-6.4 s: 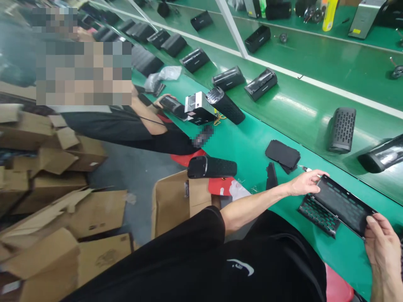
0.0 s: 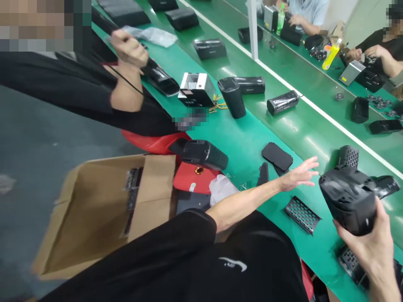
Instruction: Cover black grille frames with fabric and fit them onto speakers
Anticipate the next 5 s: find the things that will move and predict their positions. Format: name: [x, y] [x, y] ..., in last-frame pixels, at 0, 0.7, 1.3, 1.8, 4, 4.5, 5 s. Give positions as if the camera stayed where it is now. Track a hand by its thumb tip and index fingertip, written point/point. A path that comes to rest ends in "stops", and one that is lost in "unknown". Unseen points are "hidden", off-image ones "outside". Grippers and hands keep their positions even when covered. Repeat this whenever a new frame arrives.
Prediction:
black speaker body: [349, 200] [339, 211] [331, 209] [326, 211] hidden hidden hidden
black fabric sheet: [277, 155] [277, 155] [277, 155] [277, 155] [293, 215] [304, 219] [313, 212]
left hand: [321, 186]/[324, 162] [317, 201]/[324, 172] [310, 204]/[317, 176] [310, 196]/[314, 177] [289, 208]/[291, 207] [299, 208]/[300, 201] [303, 197]/[299, 192]
right hand: [333, 216]/[367, 195] [340, 237]/[368, 217] [339, 237]/[358, 220] [334, 230]/[348, 216] unknown

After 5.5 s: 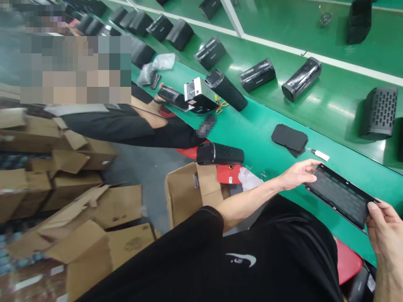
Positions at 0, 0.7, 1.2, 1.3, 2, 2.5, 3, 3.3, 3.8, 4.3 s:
black fabric sheet: [340, 195] [340, 196] [340, 194] [340, 194] [340, 193] [341, 192] [343, 192] [344, 191] [346, 190] [350, 189]
left hand: [319, 183]/[324, 166] [322, 178]/[323, 168] [322, 178]/[323, 170] [321, 178]/[322, 170] [321, 178]/[321, 169] [320, 180]/[322, 169] [320, 181]/[323, 168] [320, 181]/[325, 168] [322, 182]/[328, 168] [318, 164]/[326, 172]
right hand: [369, 204]/[373, 205] [365, 204]/[372, 204] [364, 203]/[372, 204] [363, 203]/[371, 204] [365, 203]/[372, 203] [367, 204]/[374, 204] [369, 203]/[375, 203] [369, 204]/[377, 202] [372, 205]/[381, 207] [378, 201]/[378, 203]

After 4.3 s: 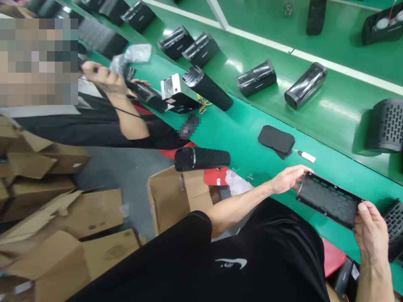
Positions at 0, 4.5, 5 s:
black speaker body: hidden [329, 204] [314, 218]
left hand: [303, 169]/[311, 176] [290, 195]/[320, 149] [285, 214]/[301, 171]
right hand: [359, 204]/[360, 205] [340, 241]/[371, 209] [320, 251]/[352, 224]

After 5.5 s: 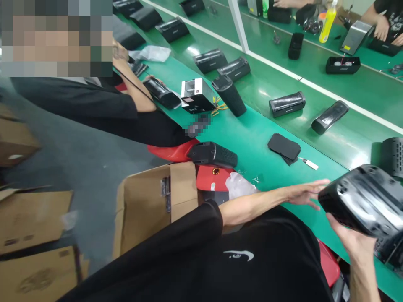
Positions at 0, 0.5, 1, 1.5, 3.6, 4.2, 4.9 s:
black perforated grille frame: hidden hidden hidden [316, 216] [325, 191] hidden hidden
black speaker body: [365, 201] [333, 206] [331, 207] [314, 216] hidden hidden hidden
black fabric sheet: [284, 146] [284, 146] [284, 146] [284, 146] [284, 146] [286, 146] [329, 158]
left hand: [317, 183]/[330, 179] [314, 201]/[321, 172] [311, 195]/[315, 175] unknown
right hand: [337, 210]/[352, 191] [335, 227]/[360, 199] [343, 228]/[354, 214] [335, 222]/[333, 218] [326, 206]/[328, 207] [295, 151]/[297, 154] [341, 167]/[340, 171]

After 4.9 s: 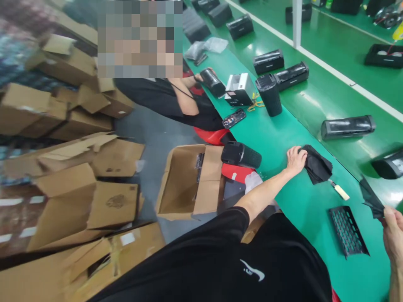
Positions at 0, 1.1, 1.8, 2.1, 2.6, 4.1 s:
black perforated grille frame: [348, 231] [351, 236] [343, 228] [342, 231] [357, 244] [355, 246]
black fabric sheet: [372, 198] [346, 245] [341, 231] [342, 235] [361, 247] [360, 248]
left hand: [304, 155]/[305, 155] [356, 221]/[340, 223] [335, 211]/[338, 203] [339, 212]/[336, 207] [350, 218]/[343, 208] [345, 218]/[339, 208]
right hand: [383, 209]/[378, 211] [357, 244]/[345, 252] [353, 247]/[357, 250] [359, 249]/[359, 253] [377, 265]/[380, 262] [380, 265]/[380, 265]

